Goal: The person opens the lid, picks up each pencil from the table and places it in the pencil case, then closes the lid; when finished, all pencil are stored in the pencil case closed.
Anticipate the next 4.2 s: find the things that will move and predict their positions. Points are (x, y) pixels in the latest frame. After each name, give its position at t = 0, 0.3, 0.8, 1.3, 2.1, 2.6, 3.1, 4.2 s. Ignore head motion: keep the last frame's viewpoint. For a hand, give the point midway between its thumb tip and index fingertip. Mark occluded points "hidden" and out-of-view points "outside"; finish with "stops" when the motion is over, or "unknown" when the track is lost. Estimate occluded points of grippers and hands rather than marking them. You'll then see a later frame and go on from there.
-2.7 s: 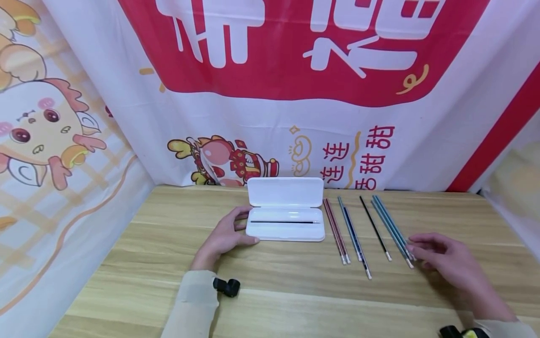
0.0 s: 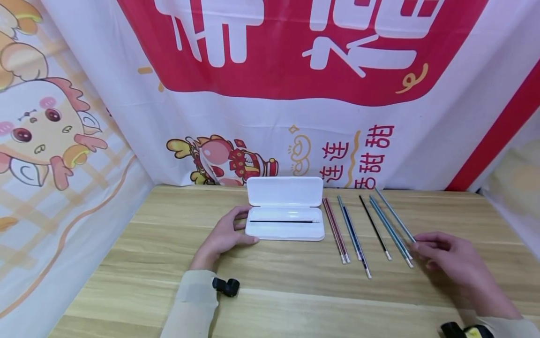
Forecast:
teal pencil: (396, 216) (394, 213) (382, 215) (368, 218) (314, 213) (295, 212) (287, 216) (283, 219)
right hand: (409, 240) (409, 239) (402, 238) (392, 238) (339, 218) (320, 211) (311, 212) (305, 215)

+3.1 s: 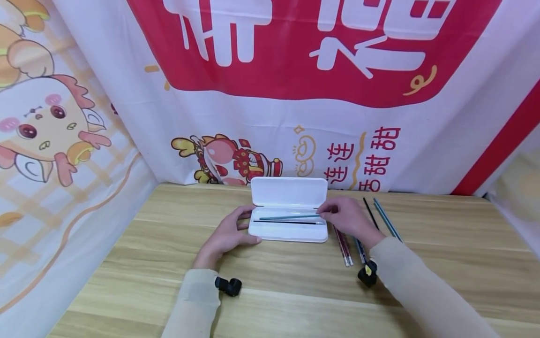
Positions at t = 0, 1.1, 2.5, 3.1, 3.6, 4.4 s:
right hand: (315, 213) (309, 216) (319, 210) (333, 218) (354, 228) (401, 246)

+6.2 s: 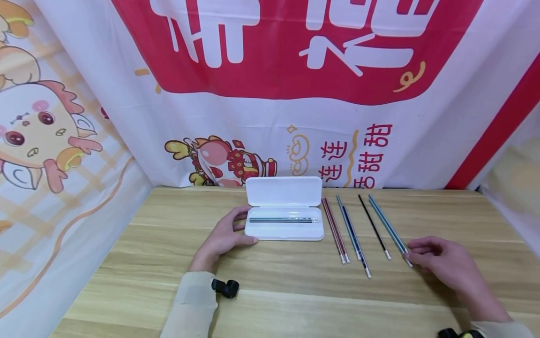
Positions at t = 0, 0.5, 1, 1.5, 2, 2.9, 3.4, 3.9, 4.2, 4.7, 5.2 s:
teal pencil: (390, 228) (390, 227) (391, 226) (392, 226) (392, 226) (395, 212) (379, 218) (368, 217) (353, 214) (322, 211) (297, 211)
right hand: (402, 248) (400, 249) (400, 250) (401, 250) (403, 249) (408, 241) (406, 236) (398, 234) (382, 229) (351, 218) (324, 210)

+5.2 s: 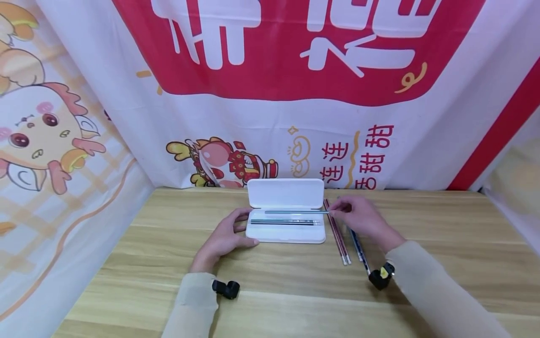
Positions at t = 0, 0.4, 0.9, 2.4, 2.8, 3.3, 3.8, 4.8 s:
teal pencil: (298, 212) (290, 215) (284, 216) stops
right hand: (326, 211) (318, 211) (311, 213) (311, 214) (311, 215) (311, 215) (316, 209) (355, 229)

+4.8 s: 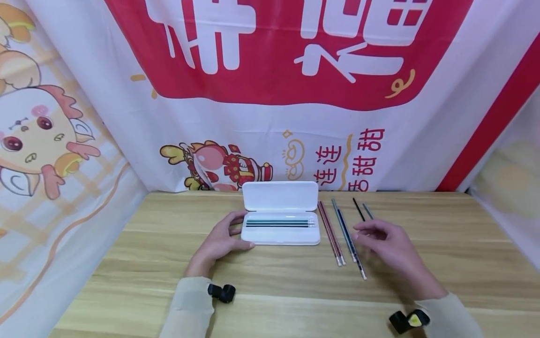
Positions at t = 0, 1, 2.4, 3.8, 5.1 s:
teal pencil: (368, 211) (379, 237) (387, 234) (382, 228) (353, 210)
right hand: (348, 230) (382, 243) (394, 256) (396, 245) (372, 231)

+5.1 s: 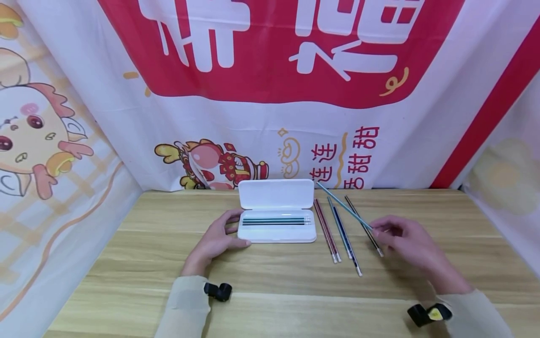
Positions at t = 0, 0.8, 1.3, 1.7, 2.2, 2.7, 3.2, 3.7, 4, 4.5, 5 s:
teal pencil: (345, 206) (314, 210) (297, 208) (288, 205) (285, 213) (279, 215) stops
right hand: (367, 228) (338, 222) (321, 216) (314, 209) (309, 212) (306, 211) (304, 210) (304, 210) (304, 210) (305, 210) (317, 211)

